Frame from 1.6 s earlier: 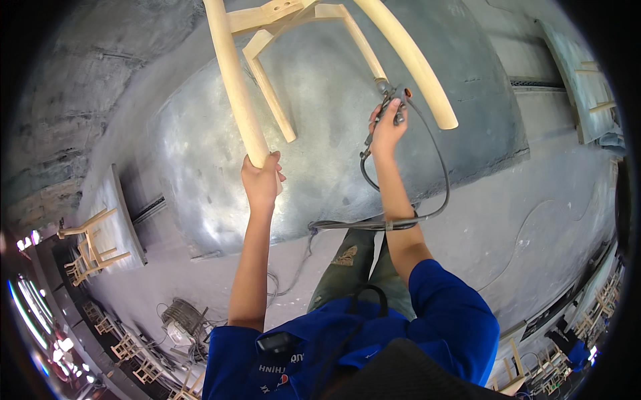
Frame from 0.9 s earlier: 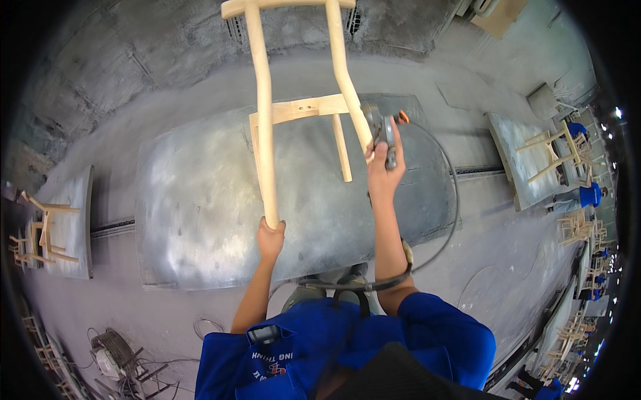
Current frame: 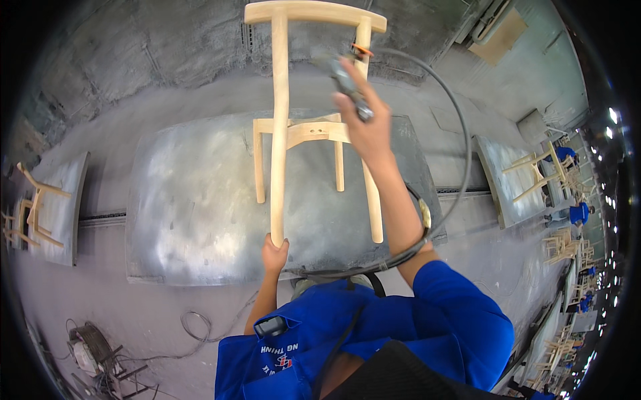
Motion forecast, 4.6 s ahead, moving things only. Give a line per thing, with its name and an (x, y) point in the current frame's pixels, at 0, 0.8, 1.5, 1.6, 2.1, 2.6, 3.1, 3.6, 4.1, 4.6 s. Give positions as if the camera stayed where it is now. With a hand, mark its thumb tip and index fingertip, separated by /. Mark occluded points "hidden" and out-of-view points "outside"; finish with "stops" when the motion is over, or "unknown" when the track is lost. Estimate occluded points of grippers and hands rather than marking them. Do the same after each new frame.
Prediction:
wooden chair frame: (309, 130) (317, 148) (348, 163) stops
spray gun with hose: (350, 85) (494, 154) (466, 266) (485, 263) (424, 258) (414, 268) (385, 270) (360, 279) (444, 296) (548, 263)
left hand: (285, 240)/(277, 239) (285, 261)/(275, 257) (313, 226)/(303, 222) (313, 223)/(305, 221) (325, 288)/(318, 301) (318, 274)/(311, 293) (298, 278)/(287, 295) (289, 281)/(276, 295) (354, 291)/(334, 302) (371, 291)/(356, 300)
right hand: (336, 97)/(347, 66) (506, 153)/(490, 151) (491, 270)/(467, 248) (507, 271)/(484, 242) (442, 256)/(423, 252) (432, 268)/(412, 264) (404, 273)/(381, 266) (381, 279)/(359, 273) (486, 300)/(431, 283) (566, 263)/(539, 258)

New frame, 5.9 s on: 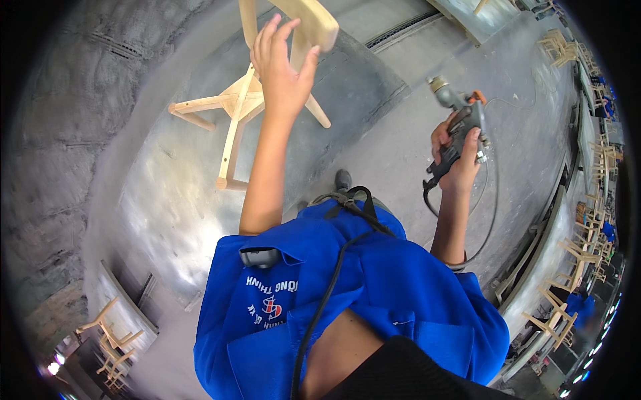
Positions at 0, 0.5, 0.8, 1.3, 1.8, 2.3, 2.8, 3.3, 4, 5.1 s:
spray gun with hose: (464, 122) (448, 131) (385, 112) (386, 124) (346, 88) (375, 62) (360, 148) (357, 154) (316, 192) (331, 176)
left hand: (320, 58)/(301, 36) (331, 184)/(333, 183) (327, 194)/(327, 201) (319, 196)/(321, 208) (310, 189)/(318, 202) (330, 175)/(336, 186) (330, 199)/(331, 208) (306, 233)/(307, 239) (281, 240)/(286, 248) (263, 226)/(263, 224)
right hand: (476, 127)/(450, 106) (474, 141)/(419, 123) (399, 101)/(378, 115) (385, 112)/(380, 126) (347, 76)/(342, 88) (389, 56)/(366, 66) (354, 140)/(353, 151) (349, 162)/(349, 171) (316, 180)/(312, 193) (337, 163)/(326, 176)

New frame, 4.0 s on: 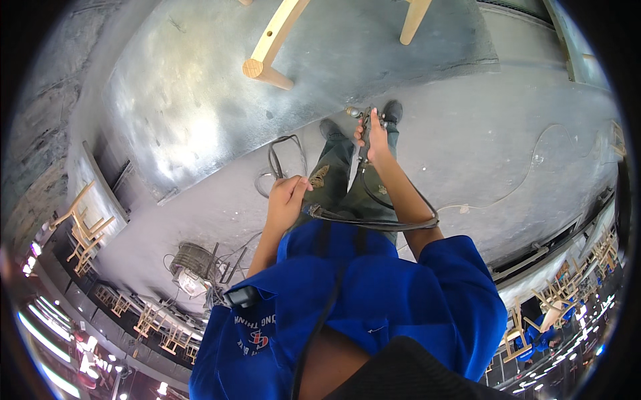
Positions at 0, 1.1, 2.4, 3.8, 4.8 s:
wooden chair frame: (285, 15) (285, 15) outside outside outside
spray gun with hose: (369, 122) (401, 114) (503, 148) (467, 45) outside
left hand: (306, 180)/(309, 191) (287, 152)/(286, 147) (458, 50)/(449, 39) (379, 122)/(369, 142) (295, 116)/(298, 134)
right hand: (375, 107)/(362, 121) (416, 104)/(392, 110) (524, 155)/(495, 138) (486, 42)/(463, 37) (499, 4)/outside

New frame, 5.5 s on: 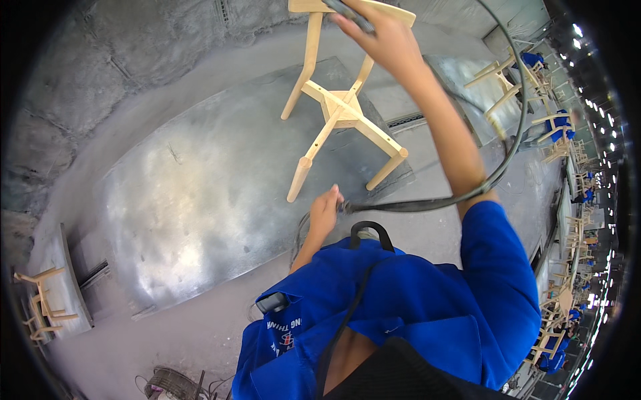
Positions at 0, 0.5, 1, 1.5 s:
spray gun with hose: (349, 12) (406, 20) (447, 31) (476, 43)
left hand: (334, 187)/(340, 204) (364, 169)/(374, 188) (387, 177)/(389, 192) (409, 192)/(404, 207)
right hand: (337, 18)/outside outside outside (484, 37)/(471, 37)

